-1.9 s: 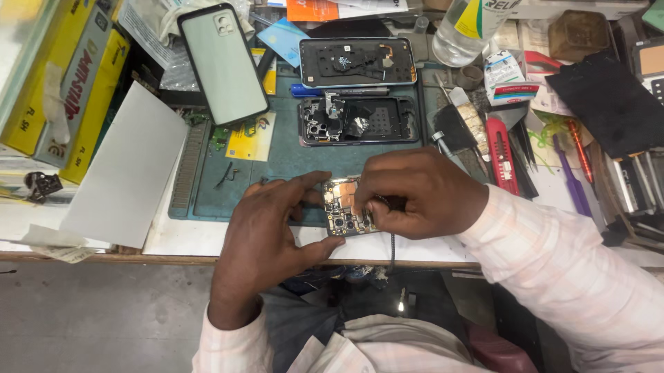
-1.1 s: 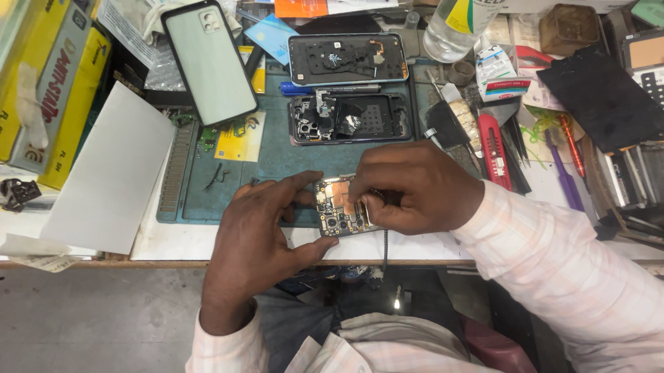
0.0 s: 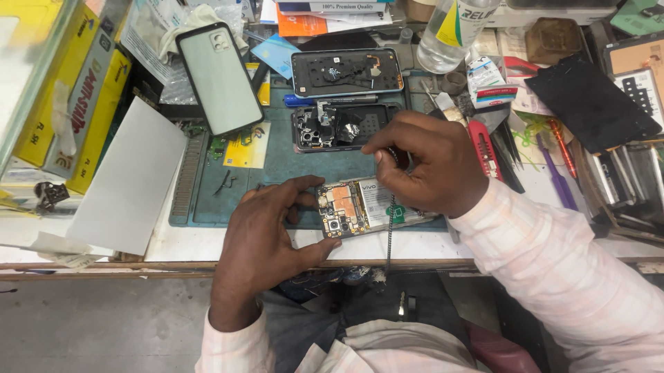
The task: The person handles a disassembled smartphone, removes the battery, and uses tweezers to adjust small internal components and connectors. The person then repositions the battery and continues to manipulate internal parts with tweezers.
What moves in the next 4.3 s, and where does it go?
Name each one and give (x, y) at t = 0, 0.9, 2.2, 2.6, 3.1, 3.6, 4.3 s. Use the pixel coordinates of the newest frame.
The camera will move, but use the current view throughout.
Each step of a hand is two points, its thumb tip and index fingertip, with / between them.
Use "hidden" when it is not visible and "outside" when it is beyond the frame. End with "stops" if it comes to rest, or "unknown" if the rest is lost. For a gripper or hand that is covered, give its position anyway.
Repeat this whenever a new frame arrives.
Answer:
opened smartphone with exposed battery: (376, 203) (373, 215) (335, 241) (329, 219) (321, 177) (328, 160) (323, 159)
black braided charging cable: (390, 223) (443, 221) (465, 164) stops
left hand: (333, 247)/(319, 181) (329, 255)/(316, 191) (338, 321)/(272, 285) (243, 227)/(255, 201) (255, 161)/(272, 144) (266, 160)/(277, 141) (268, 164)/(273, 148)
right hand: (382, 158)/(373, 150) (465, 111)/(453, 103) (349, 287)/(344, 238) (352, 253)/(335, 208) (358, 202)/(329, 141) (369, 170)/(347, 126) (363, 168)/(343, 130)

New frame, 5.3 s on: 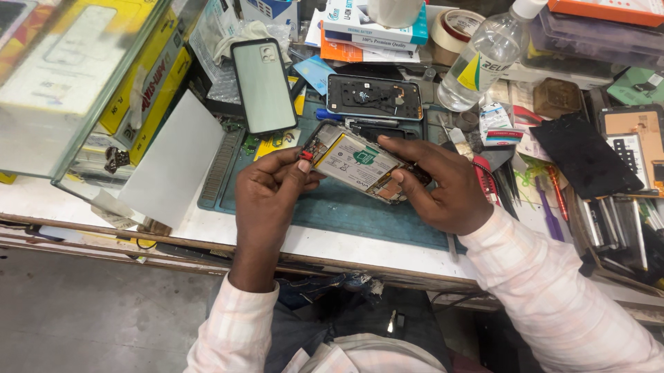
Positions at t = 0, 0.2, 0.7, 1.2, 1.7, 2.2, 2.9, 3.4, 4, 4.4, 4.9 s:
opened smartphone with exposed battery: (360, 164) (360, 164) (358, 164) (356, 165) (357, 166) (357, 166) (354, 170) (350, 164) (366, 150) (388, 166) (391, 164)
left hand: (305, 161)/(311, 151) (306, 163)/(311, 153) (305, 161)/(310, 151) (304, 160)/(308, 153) (306, 161)/(310, 152) (304, 163)/(309, 151) (303, 167)/(303, 159) (297, 157)/(299, 151) (318, 170)/(307, 134) (357, 198)/(355, 180) (360, 199)/(355, 185)
right hand: (396, 175)/(384, 139) (395, 175)/(383, 140) (395, 176)/(385, 139) (394, 178)/(380, 141) (396, 178)/(381, 142) (394, 179)/(382, 143) (393, 182)/(378, 145) (381, 188)/(366, 146) (410, 152)/(407, 106) (427, 141)/(422, 104) (410, 163)/(398, 145)

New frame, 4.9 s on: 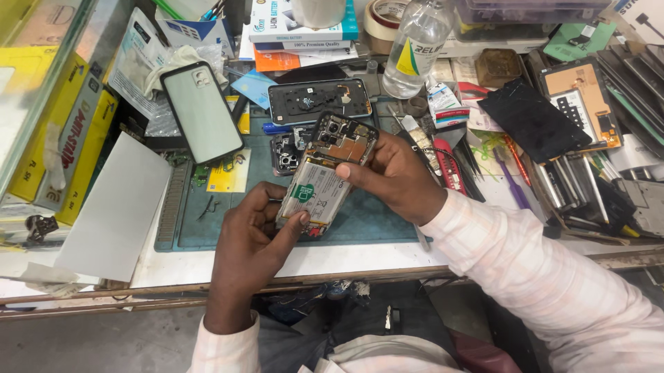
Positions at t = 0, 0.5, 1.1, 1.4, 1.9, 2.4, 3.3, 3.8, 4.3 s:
left hand: (305, 215)/(298, 203) (308, 215)/(296, 201) (312, 213)/(298, 198) (311, 214)/(299, 199) (310, 216)/(301, 202) (310, 215)/(299, 199) (309, 212)/(301, 198) (306, 215)/(299, 202) (306, 201)/(298, 179)
right hand: (343, 170)/(331, 154) (347, 170)/(334, 147) (345, 181)/(330, 154) (344, 171)/(328, 157) (345, 171)/(335, 154) (347, 172)/(332, 149) (345, 178)/(333, 151) (350, 168)/(337, 157) (340, 186)/(331, 158)

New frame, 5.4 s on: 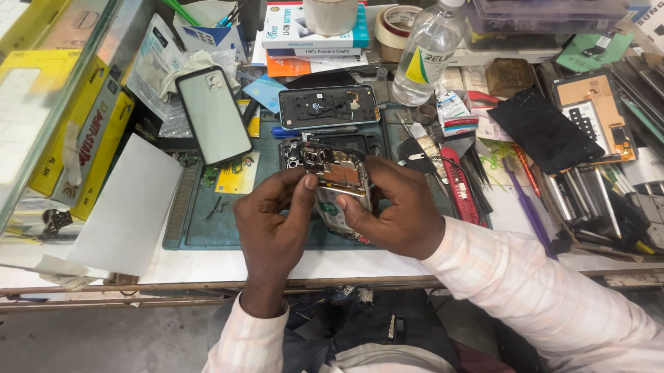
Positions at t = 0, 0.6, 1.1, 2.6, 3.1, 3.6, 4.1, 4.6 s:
opened smartphone with exposed battery: (338, 193) (336, 193) (339, 194) (332, 199) (326, 203) (327, 208) (339, 210) (335, 213)
left hand: (311, 179)/(311, 174) (297, 183)/(305, 172) (301, 184)/(308, 176) (302, 185)/(301, 189) (299, 187)/(295, 196) (301, 194)/(297, 200) (313, 202)/(309, 206) (309, 199)/(306, 203)
right hand: (343, 204)/(339, 169) (340, 192)/(331, 164) (341, 192)/(333, 164) (337, 202)/(327, 169) (333, 206)/(321, 179) (342, 196)/(324, 180) (353, 194)/(336, 187) (350, 198)/(335, 191)

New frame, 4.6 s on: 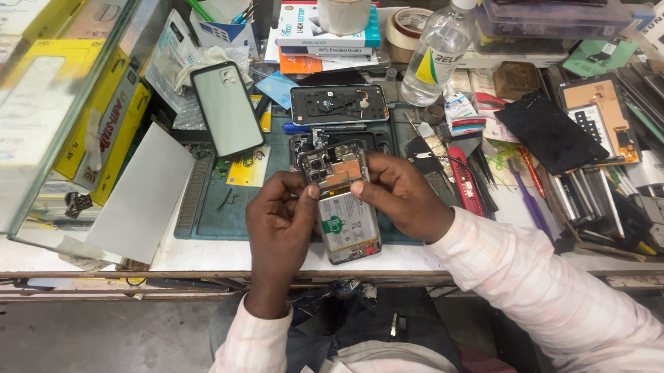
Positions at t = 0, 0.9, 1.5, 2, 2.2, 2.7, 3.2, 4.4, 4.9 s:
opened smartphone with exposed battery: (341, 203) (346, 205) (344, 200) (332, 183) (329, 179) (374, 154) (334, 208) stops
left hand: (316, 188)/(313, 192) (320, 191)/(317, 187) (319, 190)/(317, 189) (306, 180)/(303, 176) (306, 183)/(294, 165) (268, 197)/(265, 190) (265, 204)/(266, 196) (311, 160)/(288, 151) (310, 139)/(308, 143)
right hand: (356, 189)/(341, 182) (355, 183)/(338, 178) (352, 178)/(337, 178) (341, 203)/(346, 141) (340, 241)/(338, 140) (372, 180)/(355, 128) (362, 241)/(346, 187) (357, 169)/(362, 156) (356, 178)/(353, 151)

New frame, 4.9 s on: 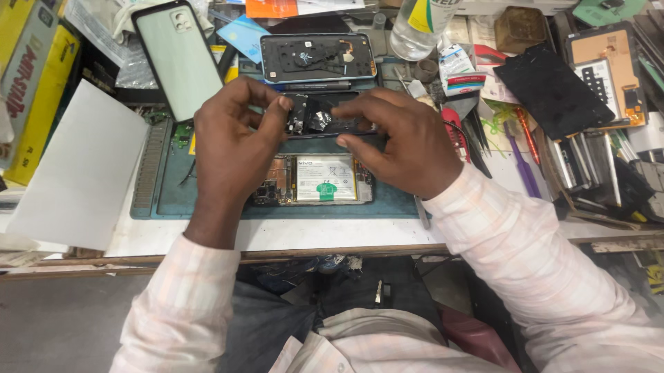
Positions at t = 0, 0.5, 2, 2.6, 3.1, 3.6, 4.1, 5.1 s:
small black and silver speaker module: (295, 109) (305, 147) (307, 154) (300, 154) (302, 152) (304, 162) (299, 164) (299, 171)
black braided charging cable: (462, 135) (462, 135) (462, 135) (462, 135) (462, 135) (471, 188) (479, 217) (474, 209)
left hand: (286, 98)/(283, 102) (289, 141)/(294, 144) (292, 155)/(298, 159) (290, 152)/(291, 143) (288, 153)/(297, 150) (291, 156)/(290, 154) (288, 161)/(281, 149) (292, 164)/(288, 156)
right hand: (341, 144)/(338, 112) (326, 173)/(314, 130) (332, 178)/(323, 144) (331, 184)/(318, 145) (328, 180)/(317, 147) (407, 84)/(410, 60) (438, 145)/(437, 127) (452, 127)/(446, 111)

